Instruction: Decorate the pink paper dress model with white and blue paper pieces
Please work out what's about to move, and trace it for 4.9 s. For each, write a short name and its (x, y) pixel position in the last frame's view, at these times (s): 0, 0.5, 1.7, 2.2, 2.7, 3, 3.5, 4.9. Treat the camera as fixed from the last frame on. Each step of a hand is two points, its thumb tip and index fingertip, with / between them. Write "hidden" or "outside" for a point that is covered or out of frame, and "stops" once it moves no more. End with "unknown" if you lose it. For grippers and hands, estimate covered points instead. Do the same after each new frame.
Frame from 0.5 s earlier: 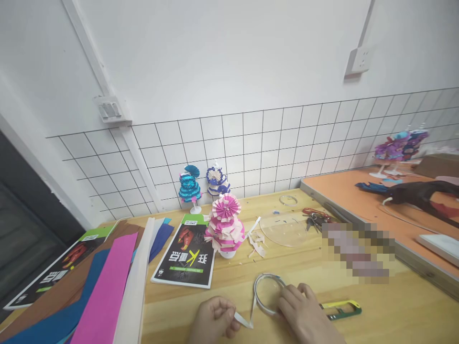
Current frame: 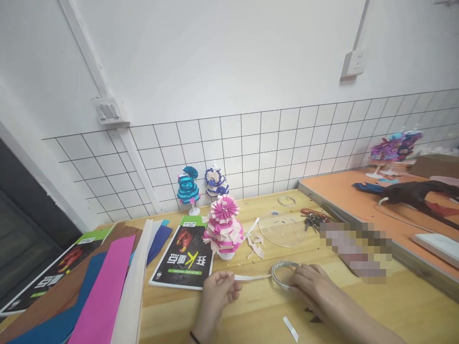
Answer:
white paper strip: (250, 278) (239, 281) (249, 293) (248, 292) (245, 294) (245, 296) (247, 300) (248, 300)
left hand: (237, 273)/(231, 276) (239, 278)/(230, 274) (252, 305)/(251, 306) (248, 300)/(244, 299) (249, 300)/(243, 299) (252, 304)/(245, 302) (253, 305)/(246, 302) (251, 302)/(248, 301)
right hand: (292, 286)/(297, 297) (258, 285)/(250, 283) (254, 286)/(247, 286) (264, 293)/(250, 290) (255, 295)/(251, 300) (254, 297)/(251, 304) (256, 298)/(252, 308) (259, 297)/(255, 304)

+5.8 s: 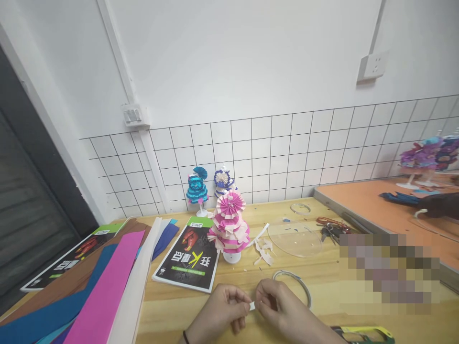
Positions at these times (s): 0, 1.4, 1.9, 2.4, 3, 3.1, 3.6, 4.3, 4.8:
white paper strip: (252, 306) (249, 307) (252, 306) (255, 305) (254, 296) (257, 295) (256, 295) (255, 296) (252, 300)
yellow and black thread snips: (362, 335) (362, 335) (362, 335) (362, 335) (362, 335) (362, 335) (348, 340) (273, 305) (264, 305)
left hand: (254, 307)/(251, 307) (246, 313)/(251, 300) (251, 310)/(256, 308) (254, 302)/(254, 305) (250, 295)/(247, 294) (251, 299)/(247, 294) (254, 303)/(247, 296) (258, 302)/(249, 294) (256, 310)/(253, 298)
right hand: (261, 304)/(261, 311) (261, 306)/(258, 311) (263, 303)/(256, 309) (261, 296)/(252, 291) (269, 267)/(266, 264) (275, 258)/(274, 259) outside (276, 316)/(265, 307) (271, 312)/(267, 318)

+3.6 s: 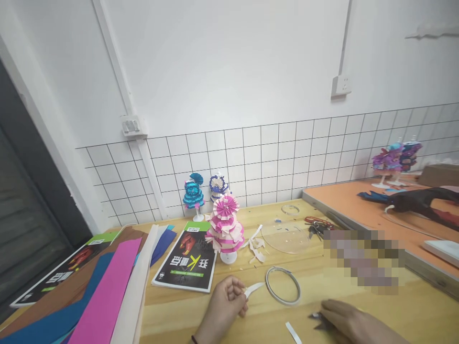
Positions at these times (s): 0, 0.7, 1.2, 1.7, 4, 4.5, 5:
white paper strip: (252, 289) (250, 290) (248, 294) (250, 296) (259, 323) (253, 316) (254, 309)
yellow and black thread snips: (331, 322) (266, 296) (258, 297) (259, 297) hidden hidden (347, 319)
left hand: (250, 296)/(244, 291) (253, 294)/(245, 289) (252, 302)/(248, 292) (253, 303)/(249, 293) (255, 331)/(252, 287) (250, 316)/(244, 280) (248, 309)/(246, 271)
right hand: (335, 327)/(321, 328) (269, 305)/(260, 300) (265, 303)/(261, 309) (265, 300)/(262, 310) unknown

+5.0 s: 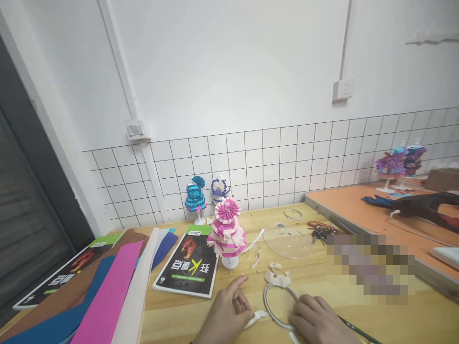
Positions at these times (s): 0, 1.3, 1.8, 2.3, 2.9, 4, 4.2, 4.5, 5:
cream paper scrap: (278, 279) (267, 225) (253, 226) (253, 226) (253, 226) hidden hidden hidden hidden
left hand: (251, 316)/(248, 277) (251, 302)/(247, 286) unknown
right hand: (293, 329)/(295, 332) (273, 226)/(270, 229) (250, 223)/(252, 224) (261, 265)/(258, 269) (247, 285)/(249, 299) (256, 290)/(257, 299) (256, 290)/(259, 298) (253, 289)/(253, 294) (254, 295)/(250, 298)

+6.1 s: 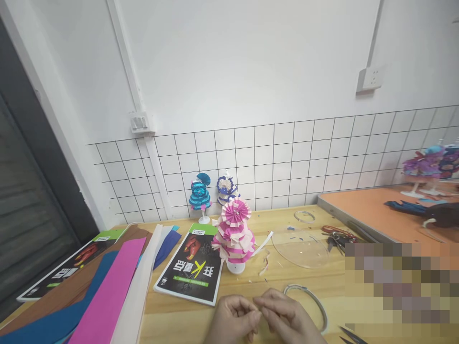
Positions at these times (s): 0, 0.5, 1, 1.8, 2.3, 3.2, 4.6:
left hand: (261, 313)/(258, 320) (256, 302)/(262, 327) (244, 280)/(242, 275) (243, 261)/(236, 258) (240, 258)/(235, 258) (247, 263)/(241, 260) (248, 266)/(244, 262)
right hand: (261, 310)/(250, 313) (266, 311)/(257, 310) (260, 315)/(270, 325) (265, 300)/(262, 310) (262, 293)/(264, 309) (266, 291)/(261, 291) (265, 291)/(264, 297)

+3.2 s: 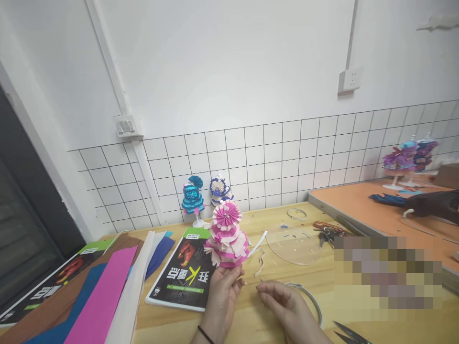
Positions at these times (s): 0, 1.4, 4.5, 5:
pink paper dress model: (227, 239) (227, 239) (226, 247) (226, 249)
left hand: (242, 266)/(236, 263) (243, 269)/(238, 265) (238, 270)/(235, 263) (210, 270)/(219, 268)
right hand: (260, 293)/(256, 293) (260, 294)/(259, 300) (257, 291)/(252, 283) unknown

